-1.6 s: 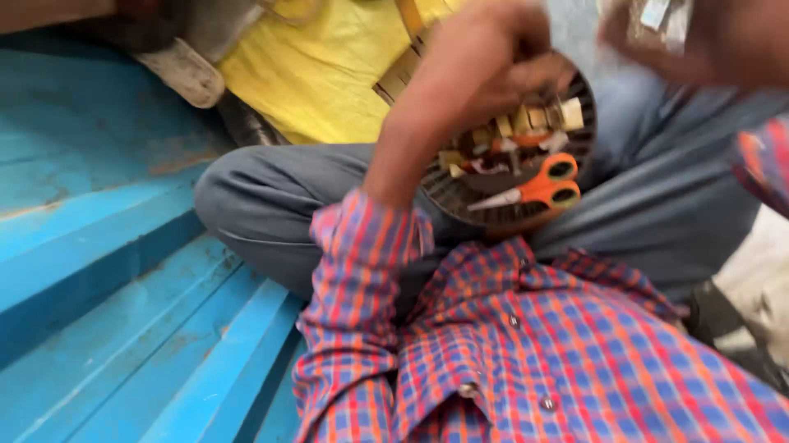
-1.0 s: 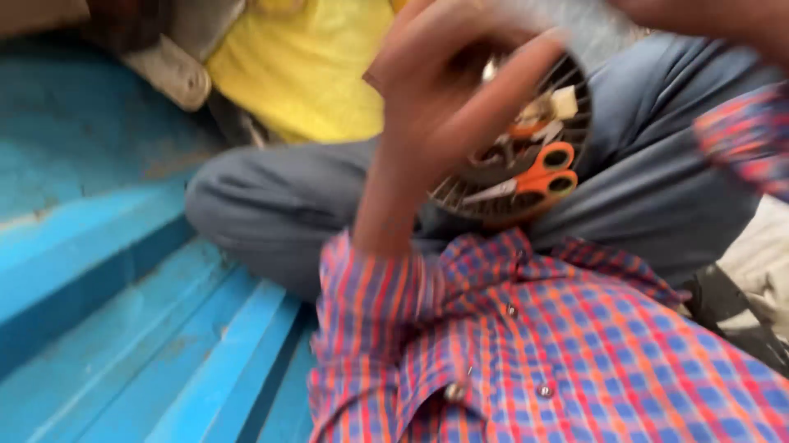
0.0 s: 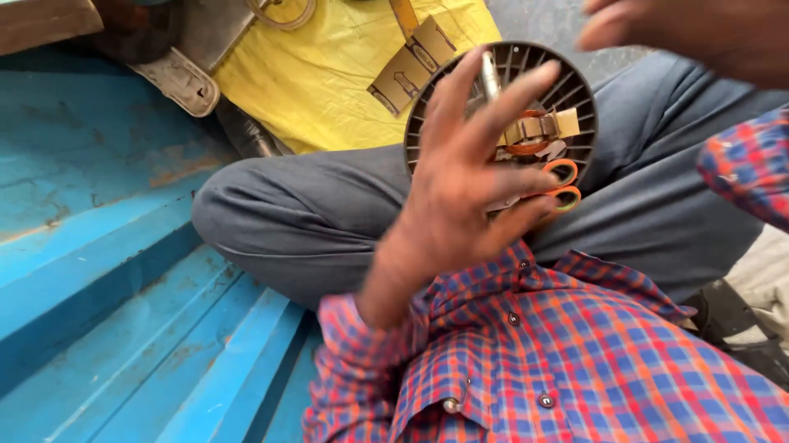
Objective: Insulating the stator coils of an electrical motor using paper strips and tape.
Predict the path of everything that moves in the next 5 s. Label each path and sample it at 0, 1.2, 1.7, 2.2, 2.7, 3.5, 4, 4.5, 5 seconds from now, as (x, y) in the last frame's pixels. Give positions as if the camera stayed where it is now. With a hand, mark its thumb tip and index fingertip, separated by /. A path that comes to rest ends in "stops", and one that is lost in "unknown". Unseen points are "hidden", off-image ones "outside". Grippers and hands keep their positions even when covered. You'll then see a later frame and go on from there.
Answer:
thin copper wire: hidden hidden (492, 84) hidden hidden hidden (707, 122) (580, 94) (502, 76)
left hand: (559, 221)/(550, 191) (556, 75)/(533, 59) (497, 127)/(481, 117) (502, 191)/(502, 185) (517, 109)/(510, 93) (531, 202)/(532, 184) (504, 93)/(496, 76) (529, 86)/(511, 70) (491, 113)/(482, 111)

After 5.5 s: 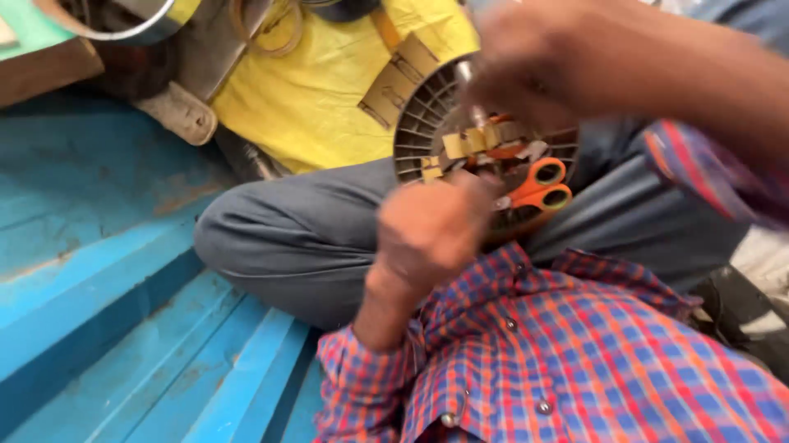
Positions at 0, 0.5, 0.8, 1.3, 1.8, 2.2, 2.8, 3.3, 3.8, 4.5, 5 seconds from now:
motor stator with steel shaft: (486, 140) (486, 140) (486, 140) (486, 140) (486, 140) (486, 140) (486, 140) (490, 115) (508, 106) (516, 112) (510, 113)
thin copper wire: (494, 68) (492, 71) (491, 73) (567, 70) (715, 62) (593, 67) (501, 70) (503, 60) hidden hidden hidden
left hand: (501, 178)/(502, 166) (503, 120)/(514, 99) (495, 84)/(465, 93) (498, 177)/(492, 169) (492, 121)/(495, 104) (525, 35)/(497, 26) (484, 154)/(472, 144) (487, 153)/(444, 90) (482, 143)/(512, 122) (498, 147)/(508, 136) (482, 148)/(504, 134)
right hand: (505, 96)/(493, 89) (576, 230)/(574, 223) (524, 18)/(517, 13) (506, 96)/(502, 93) (557, 192)/(544, 186) (571, 107)/(557, 91) (512, 41)/(516, 35) (554, 38)/(521, 40) (521, 150)/(503, 78) (525, 129)/(516, 85) (510, 141)/(502, 98)

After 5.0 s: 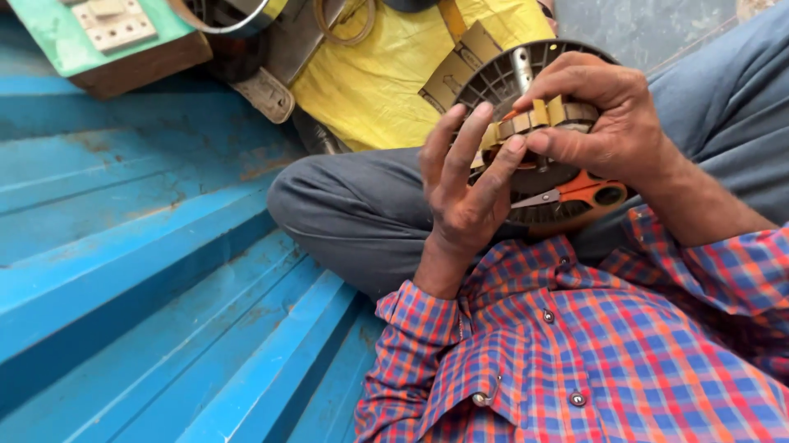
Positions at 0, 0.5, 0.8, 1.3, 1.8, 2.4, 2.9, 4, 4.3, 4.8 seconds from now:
motor stator with steel shaft: (533, 119) (516, 119) (526, 118) (527, 116) (568, 109) (521, 114) stops
orange-handled scissors: (570, 192) (570, 192) (570, 192) (570, 192) (570, 192) (570, 192) (570, 192) (554, 187) (571, 208) (559, 234)
printed brown insulation paper sheet: (457, 66) (457, 66) (457, 66) (457, 66) (457, 66) (457, 66) (461, 58) (460, 211) (514, 226) (582, 201)
left hand: (507, 152)/(523, 139) (503, 159)/(457, 102) (519, 149)/(464, 76) (519, 152)/(470, 87) (575, 136)/(555, 92) (397, 152)/(383, 138) (426, 55)/(425, 42) (415, 204)/(376, 169) (427, 207)/(417, 194) (504, 206)/(486, 195)
right hand: (532, 146)/(527, 105) (522, 136)/(521, 102) (539, 135)/(537, 90) (536, 137)/(535, 94) (558, 146)/(551, 95) (661, 48)/(642, 35) (651, 69)/(660, 43) (603, 217)/(556, 183) (596, 250)/(568, 204) (566, 299)/(542, 227)

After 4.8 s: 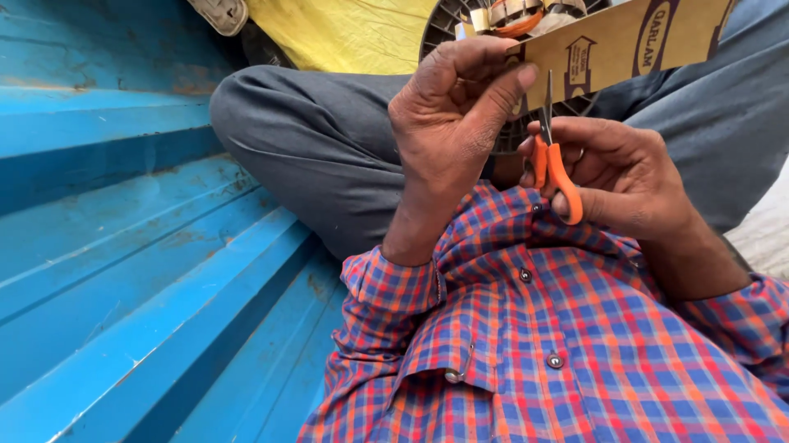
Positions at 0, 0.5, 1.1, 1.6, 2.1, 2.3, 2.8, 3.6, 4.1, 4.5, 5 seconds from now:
orange-handled scissors: (550, 148) (546, 150) (554, 150) (567, 142) (567, 152) (572, 149) (563, 148) (543, 175) (547, 144) (542, 147) (566, 139)
printed brown insulation paper sheet: (623, 43) (616, 47) (626, 52) (665, 68) (692, 89) (687, 88) (647, 74) (581, 55) (587, 53) (580, 55) (633, 64)
narrow paper strip with printed logo: hidden hidden hidden hidden hidden (567, 128) (548, 122) (465, 76) (469, 90) (468, 93) (496, 97)
left hand: (522, 75)/(508, 56) (517, 73)/(501, 55) (526, 75)/(514, 58) (553, 90)/(543, 73) (569, 96)/(571, 78) (568, 97)/(570, 80) (551, 88)/(550, 63) (511, 60)/(517, 36) (520, 73)/(516, 62) (517, 73)/(515, 62) (552, 85)/(549, 69)
right hand: (558, 203)/(542, 125) (558, 205)/(540, 131) (564, 208)/(545, 130) (575, 193)/(568, 122) (572, 196)/(571, 133) (570, 195)/(566, 131) (565, 187)/(554, 136) (558, 225)/(537, 160) (553, 195)/(540, 128) (549, 197)/(537, 131) (571, 191)/(569, 121)

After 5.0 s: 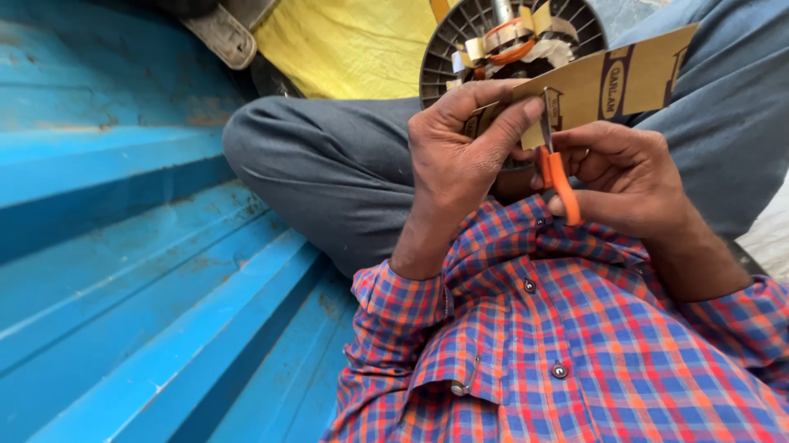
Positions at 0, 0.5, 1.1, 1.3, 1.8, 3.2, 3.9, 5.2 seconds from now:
orange-handled scissors: (550, 155) (552, 172) (558, 183) (546, 195) (532, 186) hidden (563, 108) (563, 108)
printed brown insulation paper sheet: (602, 84) (600, 119) (598, 123) (587, 134) (573, 125) (375, 29) stops
narrow paper strip with printed logo: (478, 121) (475, 124) (479, 130) hidden hidden hidden (475, 155) (475, 155)
plain brown paper strip: hidden hidden (556, 165) (528, 143) hidden (565, 83) (511, 54) (587, 0)
left hand: (529, 107)/(526, 92) (553, 108)/(551, 98) (561, 126)/(554, 101) (586, 138)/(575, 133) (545, 122)/(537, 111) (555, 86)/(552, 56) (485, 77)/(477, 54) (570, 25)/outside
right hand: (561, 204)/(552, 138) (563, 212)/(554, 160) (569, 217)/(559, 167) (561, 228)/(547, 180) (553, 217)/(534, 173) (577, 87)/(582, 76) (565, 19)/outside (577, 38)/(582, 3)

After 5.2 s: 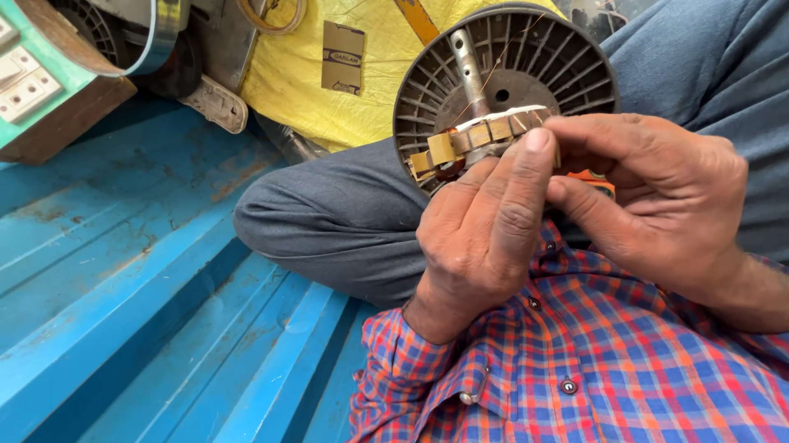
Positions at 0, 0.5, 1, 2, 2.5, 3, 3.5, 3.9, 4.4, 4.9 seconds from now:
motor stator with steel shaft: (483, 135) (482, 136) (490, 137) hidden hidden (506, 114) (491, 137) (494, 126) (494, 121) (500, 121)
plain brown paper strip: (554, 145) (545, 144) (529, 142) hidden hidden hidden (527, 147) (511, 144) (522, 148) (533, 153)
left hand: (535, 179)/(535, 131) (524, 171)/(518, 149) (507, 166)/(422, 100) (555, 165)/(544, 151) (543, 175)/(537, 154) (548, 215)/(521, 199) (418, 191)/(381, 160) (460, 190)/(432, 176) (512, 187)/(511, 157) (515, 177)/(512, 153)
right hand: (551, 178)/(552, 130) (546, 160)/(564, 103) (527, 160)/(543, 78) (539, 164)/(542, 122) (540, 165)/(536, 116) (561, 177)/(549, 134) (520, 182)/(537, 140) (516, 173)/(537, 114) (520, 160)/(529, 118) (522, 165)/(532, 134)

